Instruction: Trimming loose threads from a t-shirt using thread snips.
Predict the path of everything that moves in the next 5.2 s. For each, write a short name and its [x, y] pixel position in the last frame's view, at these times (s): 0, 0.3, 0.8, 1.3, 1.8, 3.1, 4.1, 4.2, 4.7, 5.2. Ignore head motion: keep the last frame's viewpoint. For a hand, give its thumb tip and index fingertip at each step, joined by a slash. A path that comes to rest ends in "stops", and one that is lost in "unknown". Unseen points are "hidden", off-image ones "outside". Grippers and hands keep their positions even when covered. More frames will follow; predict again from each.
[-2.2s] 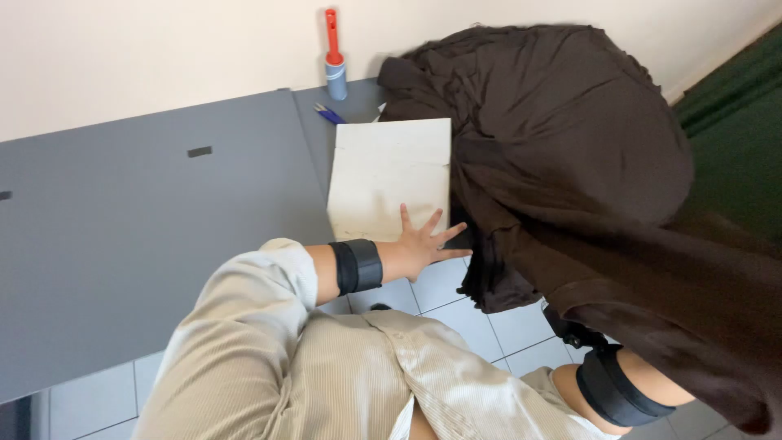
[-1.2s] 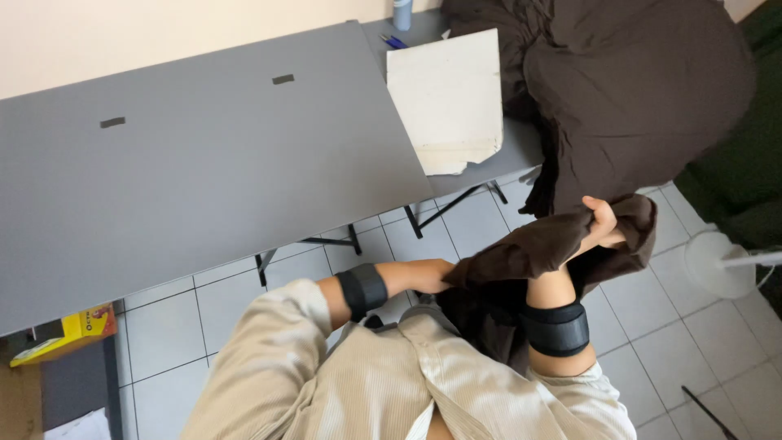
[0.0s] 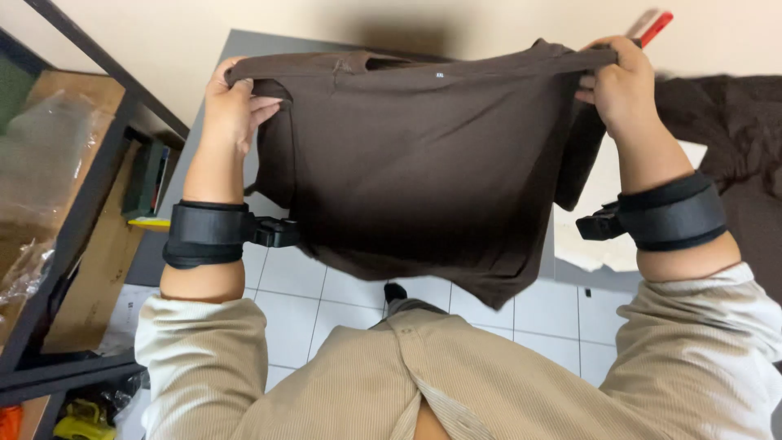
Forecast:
dark brown t-shirt: [415, 171] [409, 138] [410, 165] [415, 158] [408, 165] [419, 159] [423, 161] stops
blue thread snips: [599, 115] [599, 115] [599, 115] [599, 115] [584, 96] [417, 204] [402, 205] stops
left hand: [249, 80]/[255, 62] outside [324, 190]/[314, 167] [370, 218]/[369, 191] [391, 206]/[384, 188] [387, 196]/[384, 191] [390, 185]/[388, 181] stops
right hand: [604, 62]/[588, 48] outside [514, 192]/[515, 180] [513, 207]/[505, 185] [592, 109]/[598, 101] [420, 215]/[422, 195] [398, 211]/[404, 192] [398, 212]/[404, 193] [394, 208]/[403, 191] [395, 204]/[404, 188]

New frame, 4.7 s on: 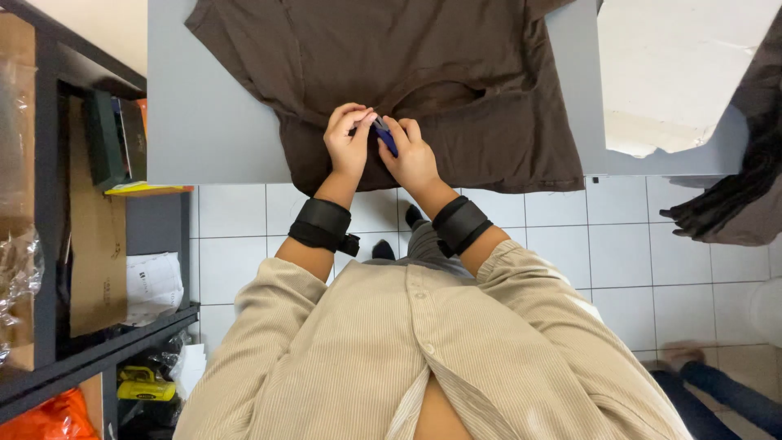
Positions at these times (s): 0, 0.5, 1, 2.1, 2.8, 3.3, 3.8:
blue thread snips: [385, 134] [383, 130] [382, 132] [394, 125] [376, 136] [375, 136] [386, 165]
left hand: [373, 114]/[368, 113] [370, 111]/[367, 113] [368, 109]/[364, 112] [363, 123]/[363, 118] [250, 166]/[249, 164] [285, 161]/[280, 160] [372, 171]/[376, 166]
right hand: [380, 141]/[386, 117] [380, 136]/[386, 113] [382, 139]/[386, 115] [388, 131]/[399, 108] [375, 134]/[384, 112] [377, 135]/[379, 119] [366, 180]/[363, 170]

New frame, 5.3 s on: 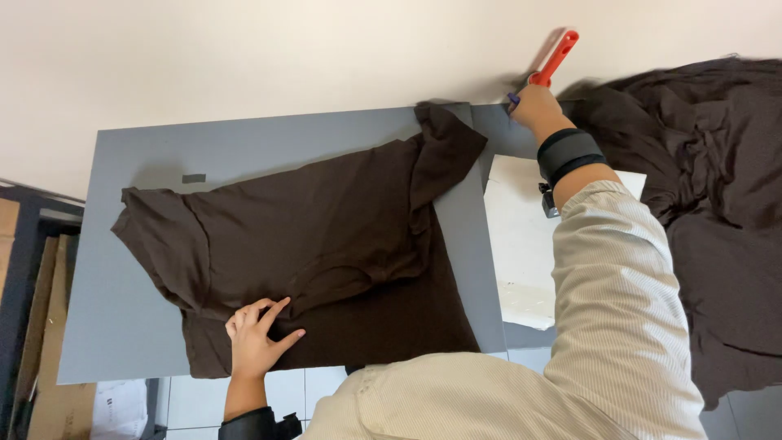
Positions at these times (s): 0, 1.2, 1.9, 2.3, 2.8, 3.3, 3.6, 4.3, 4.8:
blue thread snips: [513, 100] [339, 293] [334, 291] [325, 299] [334, 283] [331, 289] [332, 290] [329, 314] [332, 304]
left hand: [302, 333]/[286, 303] [312, 301]/[305, 288] [297, 294]/[296, 295] [302, 297]/[297, 289] [303, 306]/[308, 293] [302, 294]/[301, 293] [289, 292]/[291, 291] [307, 309]/[305, 304] [312, 314]/[311, 308]
right hand: [515, 107]/[522, 106] [332, 303]/[332, 290] [332, 297]/[329, 279] [320, 303]/[325, 286] [333, 289]/[333, 277] [333, 295]/[333, 282] [331, 296]/[332, 282] [314, 313]/[311, 302] [315, 310]/[317, 302]

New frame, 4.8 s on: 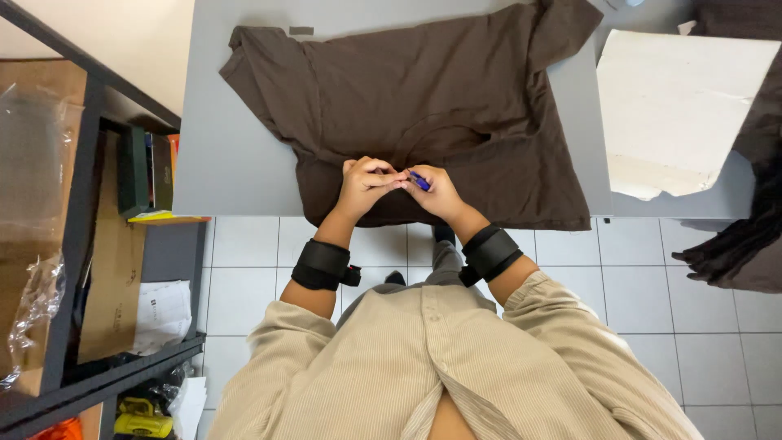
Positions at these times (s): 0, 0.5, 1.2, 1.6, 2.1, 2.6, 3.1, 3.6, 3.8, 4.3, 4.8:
dark brown t-shirt: [424, 115] [424, 115] [417, 100] [421, 100] [424, 112] [428, 108] [428, 117] [434, 109] stops
blue thread snips: [418, 181] [421, 179] [581, 43] outside outside [470, 155] [422, 148] stops
left hand: [401, 186]/[401, 179] [374, 160]/[381, 146] [387, 164]/[389, 144] [388, 168]/[388, 147] [389, 171]/[386, 163] [391, 155]/[385, 146] [394, 160]/[390, 153] [393, 151]/[390, 153] [390, 150]/[389, 151] [400, 161]/[396, 156] [404, 160]/[399, 156]
right hand: [401, 186]/[403, 178] [404, 177]/[404, 175] [563, 50]/[572, 51] outside outside [474, 159]/[468, 150] [412, 146]/[411, 140] [410, 153]/[413, 147] stops

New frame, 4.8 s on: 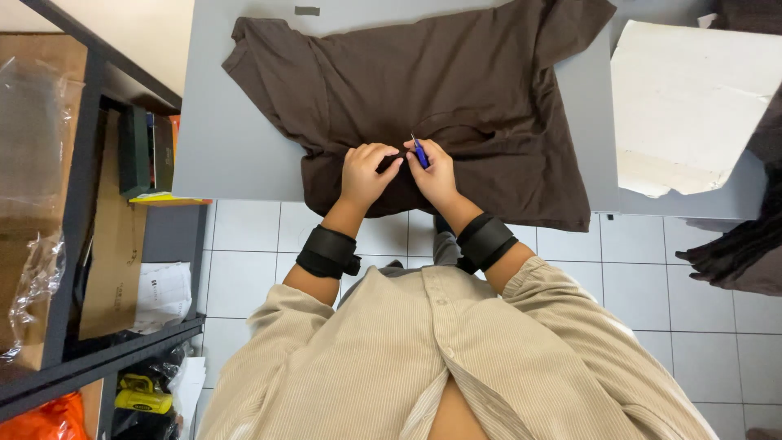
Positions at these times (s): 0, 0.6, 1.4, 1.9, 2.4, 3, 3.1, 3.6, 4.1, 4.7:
blue thread snips: [420, 153] [420, 155] [421, 155] [421, 160] [422, 151] [407, 162] [404, 160] [398, 154] [411, 169] [405, 164]
right hand: [409, 154]/[408, 144] [409, 154]/[409, 145] [411, 155]/[410, 146] [408, 159]/[407, 148] [424, 154]/[416, 142] [410, 170]/[413, 151] [408, 167]/[410, 149] [404, 161]/[404, 146] [406, 172]/[414, 156] [401, 168]/[407, 151]

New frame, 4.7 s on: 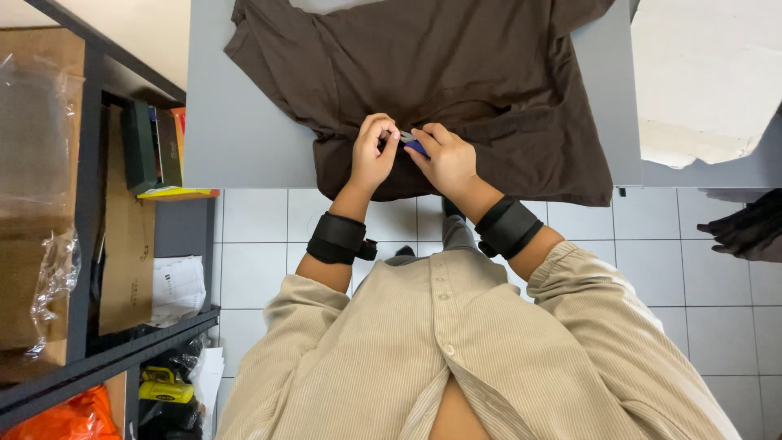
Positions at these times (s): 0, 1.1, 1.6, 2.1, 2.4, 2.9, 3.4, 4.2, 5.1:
dark brown t-shirt: [447, 83] [450, 80] [445, 61] [437, 65] [446, 70] [438, 70] [418, 93] [410, 83] [399, 95]
blue thread snips: [414, 144] [425, 129] [524, 34] outside outside [587, 16] [560, 136] [449, 150] [431, 142]
left hand: [399, 132]/[394, 130] [410, 133]/[405, 129] [422, 126]/[419, 116] [419, 139]/[409, 125] [416, 144]/[407, 135] [397, 135]/[391, 130] [404, 160]/[405, 147] [403, 152]/[404, 145] [398, 153]/[399, 142]
right hand: [410, 149]/[415, 131] [411, 131]/[416, 130] [521, 41]/[526, 43] outside outside [587, 24]/[576, 15] [568, 141]/[559, 124] [453, 153]/[443, 132] [426, 143]/[431, 138]

